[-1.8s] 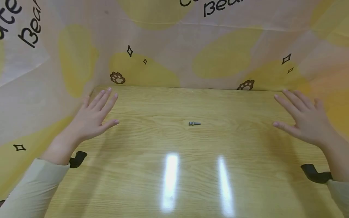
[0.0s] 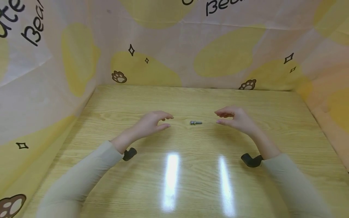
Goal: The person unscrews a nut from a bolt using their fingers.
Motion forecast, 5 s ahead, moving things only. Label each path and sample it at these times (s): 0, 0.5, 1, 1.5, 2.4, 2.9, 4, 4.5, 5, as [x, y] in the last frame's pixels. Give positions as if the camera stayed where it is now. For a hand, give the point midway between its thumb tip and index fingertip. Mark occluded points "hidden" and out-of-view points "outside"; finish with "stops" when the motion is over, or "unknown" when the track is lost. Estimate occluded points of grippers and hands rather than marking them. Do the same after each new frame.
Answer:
left hand: [170, 122] [185, 121] [189, 122] [191, 123] [194, 120] [192, 122] stops
right hand: [214, 118] [202, 121] [193, 122] [191, 124] [195, 120] [194, 120] stops

